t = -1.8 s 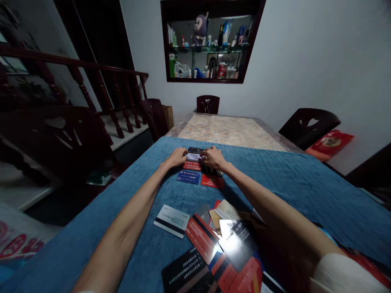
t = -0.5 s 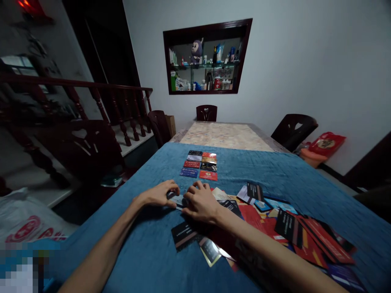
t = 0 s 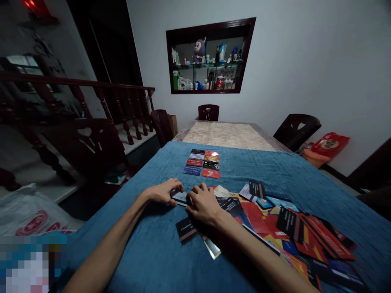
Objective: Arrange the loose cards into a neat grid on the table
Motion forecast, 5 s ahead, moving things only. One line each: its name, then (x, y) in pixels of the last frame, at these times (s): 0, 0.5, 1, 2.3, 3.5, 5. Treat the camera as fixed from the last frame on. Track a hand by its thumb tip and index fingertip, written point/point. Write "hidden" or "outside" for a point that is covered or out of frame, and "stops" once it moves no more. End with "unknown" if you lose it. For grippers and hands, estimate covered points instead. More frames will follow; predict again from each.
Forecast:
pale gray card with black stripe: (180, 198) (181, 193) (184, 189) (185, 185) (189, 181) (198, 161)
left hand: (175, 205)/(182, 194) (174, 197)/(180, 193) (175, 191)/(178, 191) (180, 187)/(179, 189) (182, 182)/(185, 175) (190, 169)/(195, 157)
right hand: (186, 207)/(188, 199) (188, 195)/(188, 196) (194, 191)/(193, 194) (194, 194)/(190, 181) (199, 184)/(194, 176) (206, 168)/(203, 158)

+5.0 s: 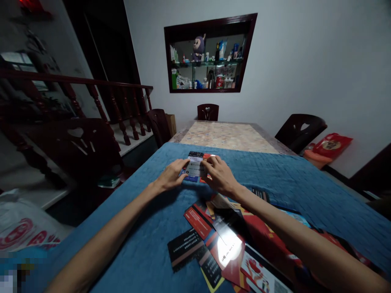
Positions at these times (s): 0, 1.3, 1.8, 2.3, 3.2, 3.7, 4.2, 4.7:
pale gray card with black stripe: (195, 167) (193, 157) (194, 158) (194, 158) stops
left hand: (186, 175)/(192, 162) (188, 161)/(191, 158) (189, 162)/(191, 161) (189, 161)/(191, 162) (189, 156)/(191, 156) (199, 159)/(202, 161) (218, 184)/(222, 188) (249, 205)/(249, 206)
right hand: (204, 175)/(200, 163) (200, 161)/(200, 158) (200, 162)/(200, 160) (200, 163)/(200, 161) (208, 160)/(206, 160) (227, 169)/(225, 171) (256, 190)/(253, 193) (266, 201)/(262, 198)

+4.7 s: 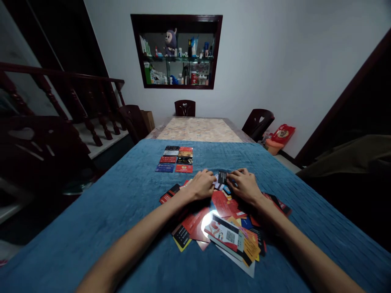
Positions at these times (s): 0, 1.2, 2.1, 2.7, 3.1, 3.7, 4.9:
black card with white text: (223, 177) (227, 185) (228, 182) (225, 179) (225, 179) (223, 176) (218, 172)
left hand: (213, 185)/(215, 186) (230, 194)/(222, 187) (219, 181)/(225, 183) (214, 176)/(220, 178) (213, 176)/(220, 176) (212, 172)/(219, 171) (206, 178)/(214, 165)
right hand: (227, 180)/(225, 179) (234, 185)/(224, 181) (235, 182)/(226, 179) (235, 180)/(229, 175) (235, 181)/(229, 175) (230, 182)/(227, 171) (227, 177)/(225, 166)

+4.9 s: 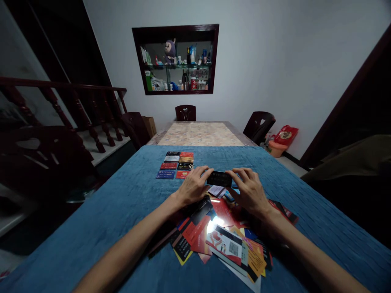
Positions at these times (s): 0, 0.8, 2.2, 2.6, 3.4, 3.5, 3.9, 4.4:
black card with white text: (219, 179) (189, 161) (172, 152) stops
left hand: (208, 185)/(214, 171) (180, 169)/(186, 158) (167, 155)/(171, 154) (166, 156)/(171, 156) (165, 155)/(170, 151) (165, 155)/(170, 151) (168, 157)/(173, 155) (181, 171)/(186, 171)
right hand: (229, 183)/(226, 172) (199, 169)/(193, 159) (178, 155)/(176, 151) (180, 155)/(177, 154) (182, 154)/(179, 153) (182, 155)/(180, 154) (187, 158)/(185, 157) (203, 163)/(201, 164)

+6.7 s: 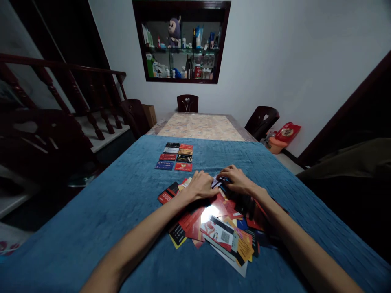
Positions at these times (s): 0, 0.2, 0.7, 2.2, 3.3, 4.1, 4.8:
lavender card with dark stripe: (217, 182) (217, 180) (214, 177) (211, 174) (213, 168) (213, 168) (194, 157)
left hand: (218, 189)/(211, 187) (215, 183)/(212, 187) (207, 174)/(210, 179) (202, 173)/(208, 170) (202, 168)/(209, 164) (202, 170)/(209, 162) (183, 161)/(190, 153)
right hand: (225, 182)/(216, 179) (224, 179)/(216, 178) (221, 173)/(216, 174) (219, 176)/(214, 168) (220, 173)/(217, 163) (219, 174)/(218, 163) (199, 165)/(198, 154)

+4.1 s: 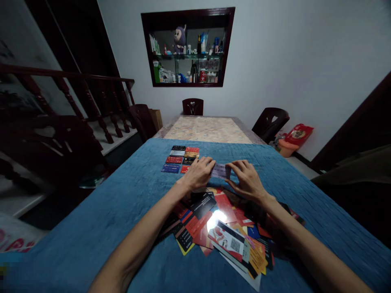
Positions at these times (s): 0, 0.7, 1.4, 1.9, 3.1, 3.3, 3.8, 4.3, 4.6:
lavender card with dark stripe: (221, 171) (201, 160) (179, 150) (177, 151) stops
left hand: (209, 173)/(216, 165) (190, 163)/(196, 156) (172, 155)/(176, 149) (172, 155)/(175, 151) (172, 156)/(175, 154) (171, 155)/(175, 154) (170, 155)/(174, 153) (173, 162)/(178, 161) (177, 169)/(181, 168)
right hand: (227, 177)/(225, 166) (206, 168)/(205, 157) (185, 155)/(184, 149) (183, 155)/(182, 153) (183, 156)/(182, 155) (183, 156)/(182, 155) (184, 155)/(182, 152) (193, 161)/(191, 161) (200, 167)/(199, 168)

